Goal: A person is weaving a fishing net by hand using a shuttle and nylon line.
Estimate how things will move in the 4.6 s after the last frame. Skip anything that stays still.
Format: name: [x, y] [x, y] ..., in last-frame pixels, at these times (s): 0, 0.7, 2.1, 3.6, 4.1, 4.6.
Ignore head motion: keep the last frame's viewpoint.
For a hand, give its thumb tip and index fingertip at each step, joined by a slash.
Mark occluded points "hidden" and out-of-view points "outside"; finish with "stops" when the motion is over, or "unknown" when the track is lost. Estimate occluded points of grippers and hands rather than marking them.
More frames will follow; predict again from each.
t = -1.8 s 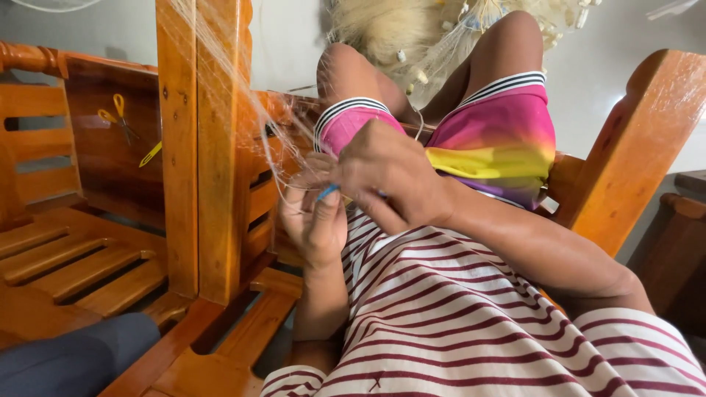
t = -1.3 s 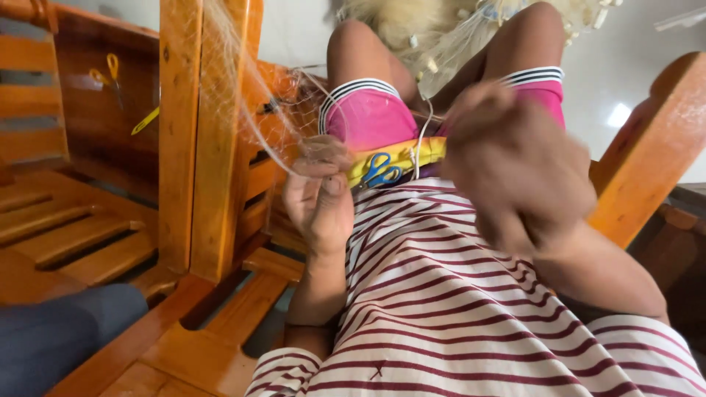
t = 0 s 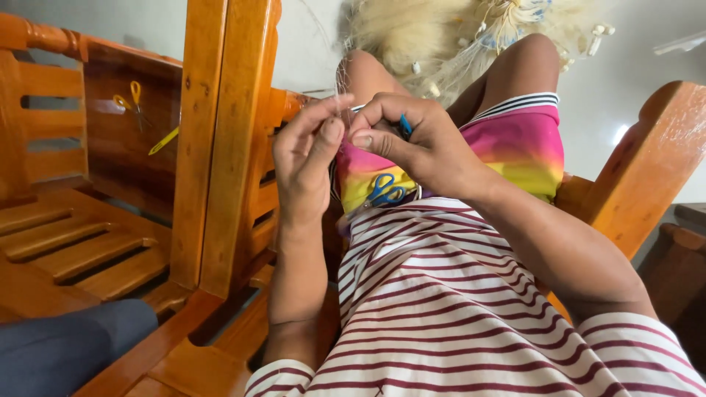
blue netting shuttle: [406, 127] [419, 124] [382, 199] [491, 211] [413, 213] [417, 218]
nylon fishing net with white edge cord: [340, 99] [296, 115] [305, 137] [297, 135] [317, 135] [320, 136]
left hand: [338, 124]/[346, 100] [340, 164]/[331, 154] [352, 194]/[339, 186] [347, 181]/[328, 182] [369, 184]/[350, 179] [380, 181]/[363, 180]
right hand: [356, 138]/[351, 139] [376, 133]/[375, 133] [388, 196]/[364, 200] [459, 202]/[437, 185] [401, 186]/[390, 177] [411, 188]/[395, 183]

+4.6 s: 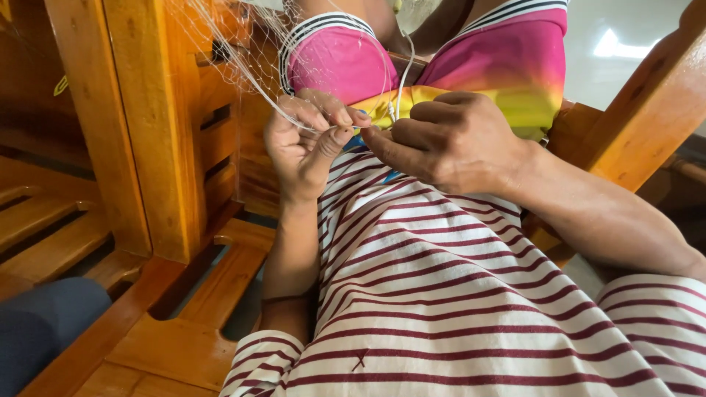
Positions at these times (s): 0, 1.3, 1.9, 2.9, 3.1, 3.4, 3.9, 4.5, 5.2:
blue netting shuttle: [395, 174] [397, 194] hidden [322, 172] [327, 233] [342, 211] [369, 169] [360, 117] [327, 114]
nylon fishing net with white edge cord: [254, 66] [249, 62] [222, 72] [247, 80] [234, 100] [232, 97] [220, 65] [220, 61] [195, 69]
left hand: [345, 129]/[323, 127] [315, 114]/[319, 134] [284, 138]/[297, 138] [314, 156]/[312, 147] [299, 200]/[325, 190] [274, 183]/[308, 179] [273, 138]/[297, 148] [275, 149]/[296, 149] [268, 159]/[280, 156]
right hand: [387, 135]/[366, 129] [366, 183]/[346, 160] [350, 181]/[326, 132] [303, 195]/[299, 188] [342, 298]/[325, 307] [367, 247]/[345, 245] [376, 167]/[347, 178] [367, 129]/[360, 90] [312, 116]/[299, 108]

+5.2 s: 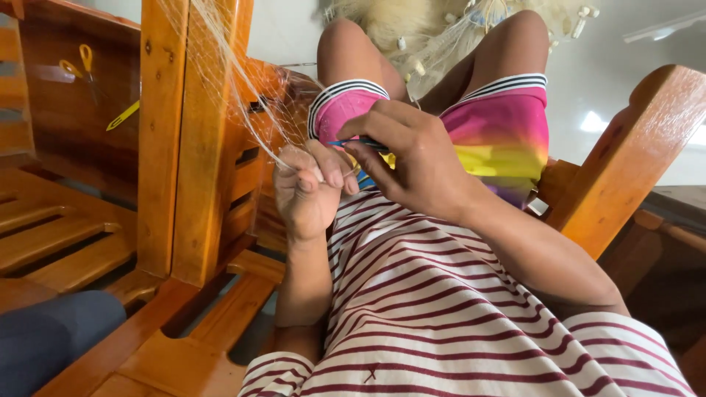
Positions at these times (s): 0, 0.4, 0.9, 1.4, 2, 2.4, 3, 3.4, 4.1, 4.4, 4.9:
blue netting shuttle: [359, 142] [352, 157] [371, 148] [390, 139] [380, 139] [374, 168] [375, 125] [366, 124] [379, 114] [394, 178] [393, 210]
nylon fishing net with white edge cord: [265, 105] [278, 106] [288, 107] [280, 106] [271, 110] [269, 115] [265, 114] [264, 116] [275, 114] [270, 115] [259, 118]
left hand: [308, 174]/[316, 175] [318, 173]/[323, 173] [324, 169]/[332, 174] [314, 190]/[318, 166] [317, 210]/[314, 174] [332, 192]/[323, 180] [343, 169]/[311, 169] [336, 176]/[314, 172] [336, 175]/[319, 170] [334, 165]/[313, 166] [315, 166]/[299, 162]
right hand: [348, 143]/[338, 136] [345, 163]/[332, 148] [458, 144]/[478, 155] [390, 155]/[376, 152] [368, 142]/[365, 136] [367, 190]/[345, 178] [358, 140]/[344, 140] [349, 134]/[339, 128] [360, 124]/[348, 120] [386, 199]/[369, 185] [387, 201]/[368, 187]

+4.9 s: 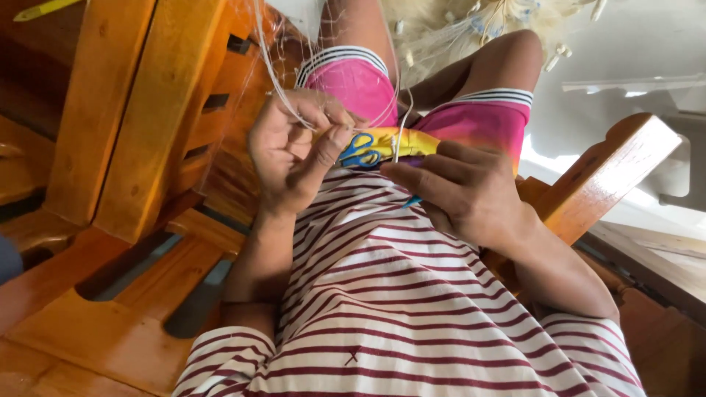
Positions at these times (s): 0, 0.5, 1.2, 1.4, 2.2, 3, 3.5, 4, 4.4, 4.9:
blue netting shuttle: [415, 200] [405, 115] [402, 105] [409, 169] [388, 212] [393, 346] [396, 238] [399, 159] [400, 108] [401, 118]
nylon fishing net with white edge cord: [292, 61] [296, 60] [291, 62] [302, 67] [313, 77] [293, 51] [298, 44] [292, 57] [292, 67] [314, 57]
left hand: [343, 134]/[325, 125] [345, 132]/[334, 127] [346, 128]/[333, 127] [355, 145]/[345, 138] [366, 157]/[354, 153] [358, 168]/[321, 150] [336, 134]/[325, 131] [320, 117]/[331, 142] [315, 146]/[322, 169] [319, 144]/[324, 169]
right hand: [412, 189]/[390, 169] [360, 128]/[357, 99] [361, 114]/[362, 111] [373, 153]/[377, 149] [384, 170]/[379, 168] [366, 321]/[321, 293] [444, 178]/[470, 164] [474, 146]/[422, 91] [364, 131]/[356, 115] [357, 139]/[355, 141]

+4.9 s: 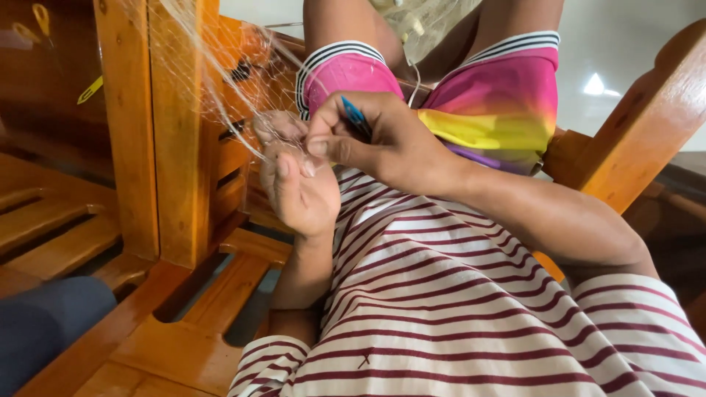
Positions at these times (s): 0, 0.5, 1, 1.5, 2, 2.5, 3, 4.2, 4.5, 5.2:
blue netting shuttle: [356, 117] [367, 102] [391, 96] [358, 131] [410, 290] [401, 264] [455, 195] [433, 52] [429, 52] [427, 17]
nylon fishing net with white edge cord: [254, 83] [266, 86] [268, 84] [268, 73] [265, 93] [265, 94] [273, 79] [239, 81] [225, 79] [211, 73]
left hand: [283, 163]/[301, 182] [280, 148]/[302, 167] [293, 145]/[314, 157] [309, 144]/[322, 158] [328, 156]/[337, 154] [343, 144]/[323, 153] [345, 126]/[313, 142] [193, 145]/[191, 136] [186, 154]/[195, 149] [181, 154]/[186, 146]
right hand: [315, 150]/[316, 152] [336, 119]/[335, 126] [382, 113]/[360, 90] [375, 126]/[379, 116] [391, 274]/[403, 281] [391, 240]/[365, 225] [407, 248]/[363, 218] [383, 52]/[389, 48] [381, 55]/[387, 50] [375, 13]/[383, 20]

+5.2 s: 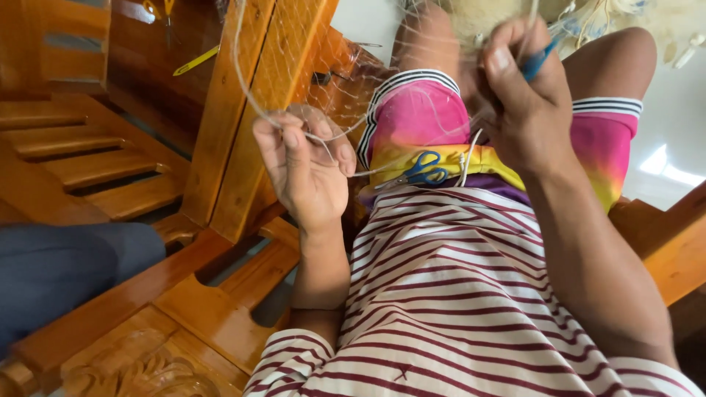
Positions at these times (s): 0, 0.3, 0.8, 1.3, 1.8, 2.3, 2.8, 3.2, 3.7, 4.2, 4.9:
blue netting shuttle: [536, 63] [454, 37] [356, 140] [382, 123] [363, 147] [419, 138] [434, 115] [446, 109] [447, 110] [446, 116] [433, 148]
nylon fishing net with white edge cord: [336, 72] [294, 65] [278, 66] [265, 97] [253, 106] [302, 120] [307, 115] [309, 107] [314, 110] [328, 110] [329, 119]
left hand: [291, 133]/[295, 128] [269, 135]/[271, 133] [237, 141]/[240, 136] [224, 154]/[230, 151] [214, 172]/[218, 163] [240, 172]/[253, 170] [247, 173]/[263, 164] [248, 169]/[253, 162] [249, 166]/[262, 170] [250, 167]/[268, 178] [243, 162]/[265, 166]
right hand: [489, 50]/[492, 58] [435, 27]/[401, 43] [342, 178]/[298, 133] [340, 130]/[332, 131] [318, 161]/[314, 152] [378, 146]/[380, 144] [396, 123]/[400, 120] [406, 120]/[407, 118] [406, 122]/[409, 121] [408, 126]/[408, 125] [394, 164]/[392, 160]

